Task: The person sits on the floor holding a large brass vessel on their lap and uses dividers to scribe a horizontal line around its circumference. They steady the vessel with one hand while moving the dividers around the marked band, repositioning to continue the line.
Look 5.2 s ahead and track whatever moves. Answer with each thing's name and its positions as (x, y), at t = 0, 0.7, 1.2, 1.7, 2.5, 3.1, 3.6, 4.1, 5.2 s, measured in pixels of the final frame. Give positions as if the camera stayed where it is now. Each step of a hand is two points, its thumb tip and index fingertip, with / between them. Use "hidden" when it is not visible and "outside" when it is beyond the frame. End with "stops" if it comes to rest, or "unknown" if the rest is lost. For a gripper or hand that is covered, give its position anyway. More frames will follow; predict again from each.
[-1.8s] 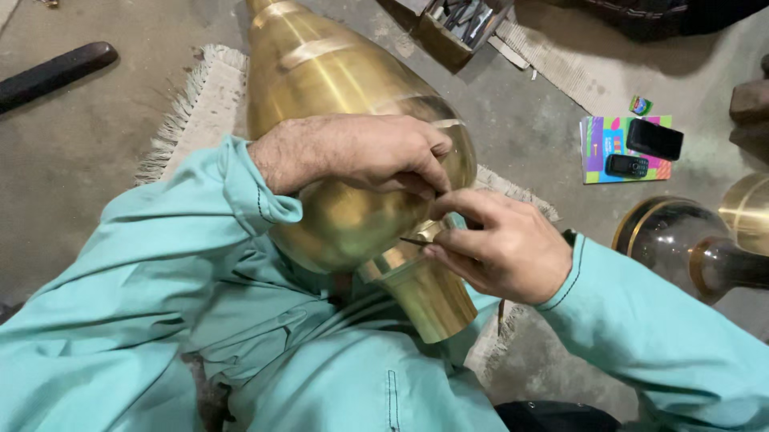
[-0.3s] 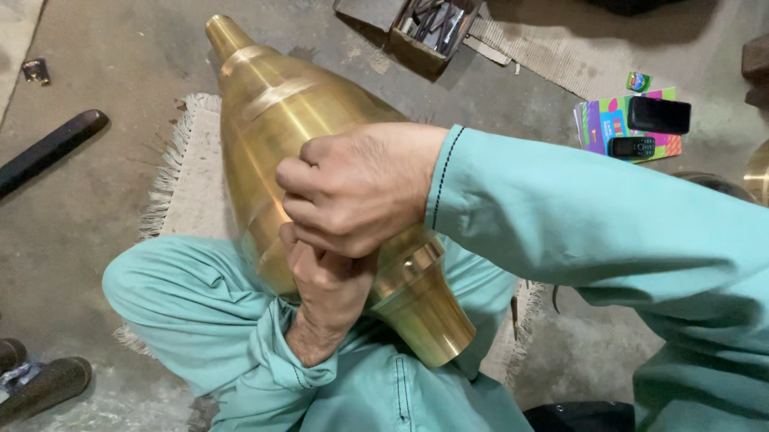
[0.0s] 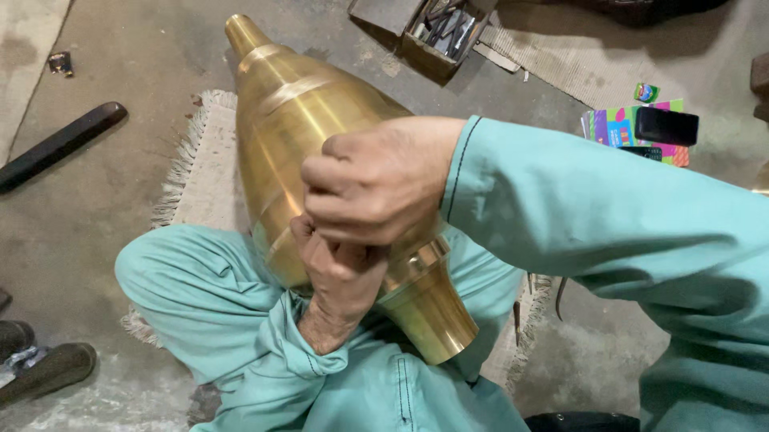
large brass vessel: (341, 182) (330, 187) (312, 191) (299, 188) (307, 166) (318, 174) (334, 157) (342, 173) (437, 159)
black straight-legged dividers: hidden (432, 214) (399, 253) (400, 252) (339, 188) (436, 157) (470, 123) (470, 160) (503, 153)
left hand: (384, 225)/(371, 206) (398, 236)/(401, 210) (370, 255)/(386, 240) (371, 239)/(387, 228) (352, 177)/(392, 164) (195, 69)/(189, 42) (207, 56)/(257, 37) (229, 85)/(246, 90) (479, 183)/(490, 151)
right hand: (368, 235)/(326, 195) (469, 214)/(461, 199) (393, 282)/(407, 214) (417, 304)/(404, 281) (321, 207)/(324, 166) (425, 136)/(457, 156) (497, 95)/(470, 117) (482, 143)/(464, 152) (505, 155)/(518, 131)

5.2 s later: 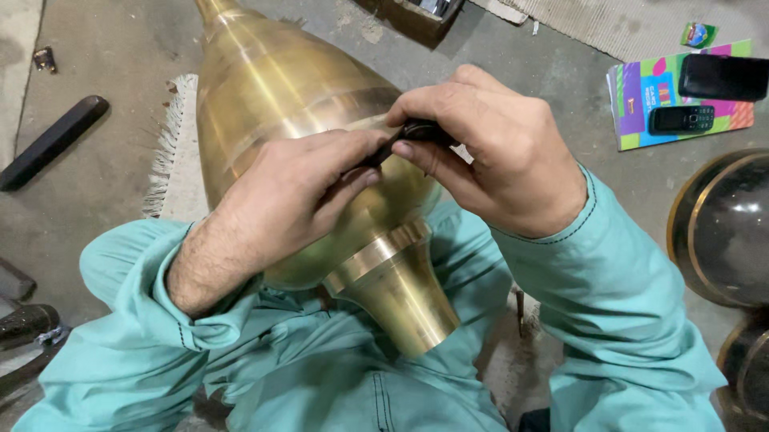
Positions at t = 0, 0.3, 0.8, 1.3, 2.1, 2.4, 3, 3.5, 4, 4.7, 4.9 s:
large brass vessel: (312, 154) (323, 151) (332, 152) (332, 151) (330, 165) (323, 180) (308, 188) (304, 189) (306, 184) (326, 181) (325, 180)
black straight-legged dividers: (396, 140) (396, 131) (373, 147) (363, 153) (408, 254) (406, 263) (399, 268) (395, 269) (394, 226) (368, 174) (366, 174)
left hand: (377, 181)/(389, 137) (368, 181)/(374, 146) (346, 198)/(350, 161) (338, 203)/(340, 164) (334, 234)/(380, 213) (342, 232)/(384, 220) (336, 235)/(379, 223) (332, 237)/(375, 225) (332, 225)/(365, 208) (339, 213)/(344, 181) (338, 215)/(343, 183)
right hand: (396, 144)/(397, 111) (427, 132)/(404, 89) (404, 142)/(384, 105) (394, 146)/(371, 110) (415, 278)/(420, 235) (415, 283)/(430, 246) (403, 288)/(417, 252) (402, 289)/(416, 254) (415, 245)/(408, 206) (410, 170)/(369, 136) (404, 172)/(369, 137)

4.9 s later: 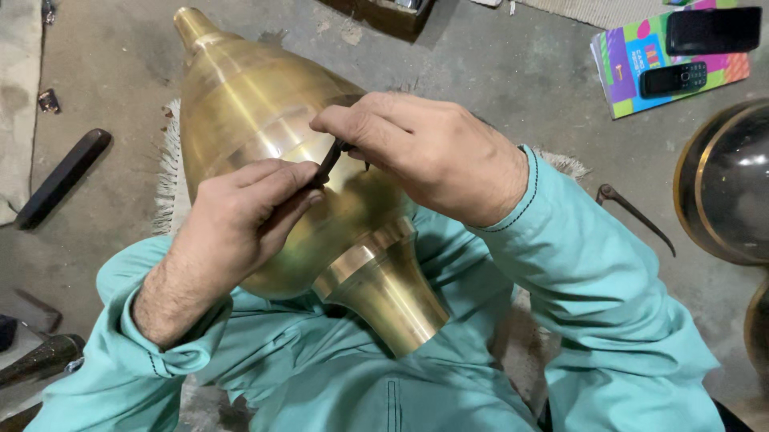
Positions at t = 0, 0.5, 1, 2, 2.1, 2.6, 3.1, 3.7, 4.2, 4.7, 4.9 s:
large brass vessel: (298, 170) (292, 178) (293, 178) (256, 188) (236, 190) (199, 177) (179, 180) (190, 189) (218, 186) (239, 195) (239, 191)
black straight-legged dividers: (333, 158) (333, 159) (333, 156) hidden hidden (250, 164) (173, 196) (268, 257) (325, 239) (346, 237) (344, 245)
left hand: (315, 203)/(315, 171) (313, 208)/(317, 179) (312, 204)/(315, 177) (285, 214)/(301, 195) (284, 219)/(298, 202) (178, 127)/(185, 111) (168, 128)/(172, 113) (280, 238)/(302, 226) (303, 229)/(320, 217) (298, 224)/(318, 214) (293, 224)/(317, 211)
right hand: (367, 151)/(325, 119) (359, 156)/(320, 122) (359, 157)/(320, 121) (320, 269)/(278, 202) (323, 253)/(279, 228) (238, 158)/(263, 151) (180, 225)/(192, 200) (300, 309)/(238, 271) (366, 279)/(322, 252) (344, 286)/(360, 265) (339, 277)/(333, 233)

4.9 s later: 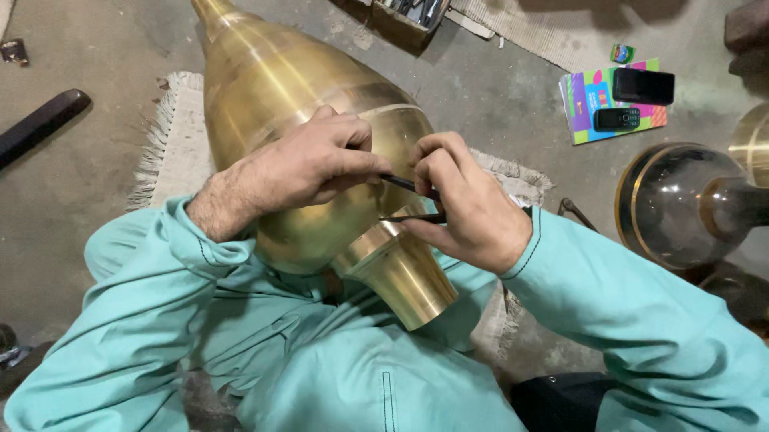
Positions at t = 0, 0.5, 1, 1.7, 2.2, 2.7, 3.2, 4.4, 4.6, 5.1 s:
large brass vessel: (318, 149) (318, 134) (310, 124) (314, 130) (366, 123) (359, 124) (349, 122) (258, 143) (251, 137) (245, 134)
black straight-legged dividers: (415, 200) (411, 162) (357, 142) (333, 185) (387, 179) (438, 173) (402, 122) (348, 126) (344, 116) (300, 130)
left hand: (359, 184)/(388, 172) (360, 174)/(384, 150) (360, 163)/(353, 134) (357, 183)/(346, 158) (367, 174)/(373, 149) (375, 180)/(402, 160) (381, 159)/(385, 133) (350, 181)/(347, 155) (255, 145)/(244, 124) (230, 139)/(229, 114)
right hand: (408, 228)/(424, 182) (422, 182)/(418, 125) (352, 111)/(352, 87) (360, 135)/(349, 105) (418, 149)/(409, 118) (443, 188)/(444, 150) (446, 126)/(418, 98) (350, 138)/(343, 116) (335, 99)/(344, 96) (323, 142)/(324, 135)

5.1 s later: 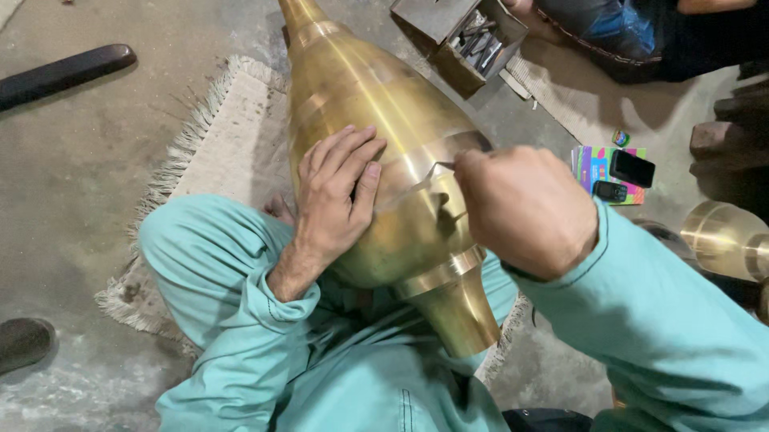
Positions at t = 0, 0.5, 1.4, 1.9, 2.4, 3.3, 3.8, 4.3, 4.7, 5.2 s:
large brass vessel: (390, 166) (405, 171) (450, 183) (438, 187) (437, 170) (402, 180) (520, 189) (503, 195) (494, 196) (495, 197)
black straight-legged dividers: (454, 178) (482, 237) (522, 236) (619, 197) (529, 157) (496, 187) (593, 230) (567, 198) (546, 195) (540, 200)
left hand: (376, 167)/(379, 143) (487, 237)/(515, 227) (487, 225)/(516, 219) (375, 125)/(383, 103) (380, 73)/(395, 61) (340, 65)/(353, 73) (572, 192)/(589, 162) (520, 223)/(536, 197) (495, 222)/(513, 194) (490, 221)/(509, 193)
right hand: (482, 196)/(474, 187) (502, 285)/(467, 245) (557, 279)/(536, 260) (621, 203)/(618, 176) (534, 145)/(532, 129) (494, 174)/(490, 160) (600, 248)/(604, 229) (582, 201)/(617, 178) (591, 195)/(592, 180) (583, 199)/(594, 185)

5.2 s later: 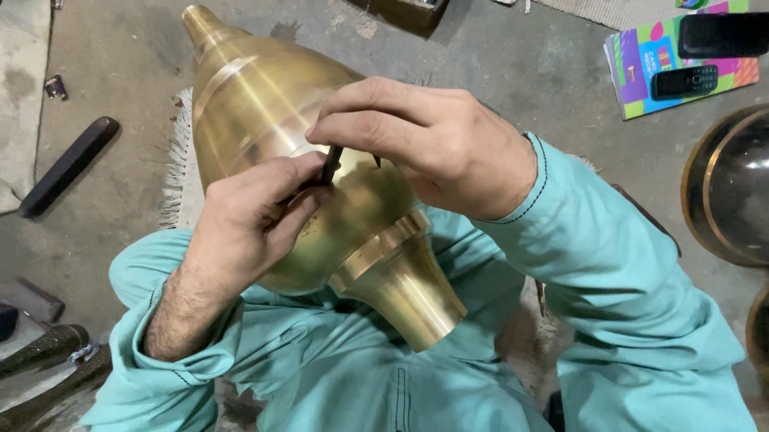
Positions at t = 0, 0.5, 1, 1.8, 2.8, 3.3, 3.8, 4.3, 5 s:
large brass vessel: (306, 168) (307, 179) (314, 188) (312, 187) (309, 186) (323, 173) (321, 174) (323, 173) (328, 172)
black straight-legged dividers: (335, 160) (395, 244) (396, 256) (396, 255) (351, 171) (351, 164) (345, 165) stops
left hand: (318, 198)/(323, 158) (328, 235)/(369, 210) (321, 233)/(373, 220) (323, 231)/(374, 217) (327, 206)/(329, 176) stops
right hand: (384, 142)/(327, 127) (414, 260)/(411, 226) (410, 272)/(416, 245) (412, 270)/(415, 242) (399, 160)/(349, 140) (395, 150)/(361, 128) (389, 149)/(350, 127) (385, 153)/(351, 127) (388, 162)/(356, 125)

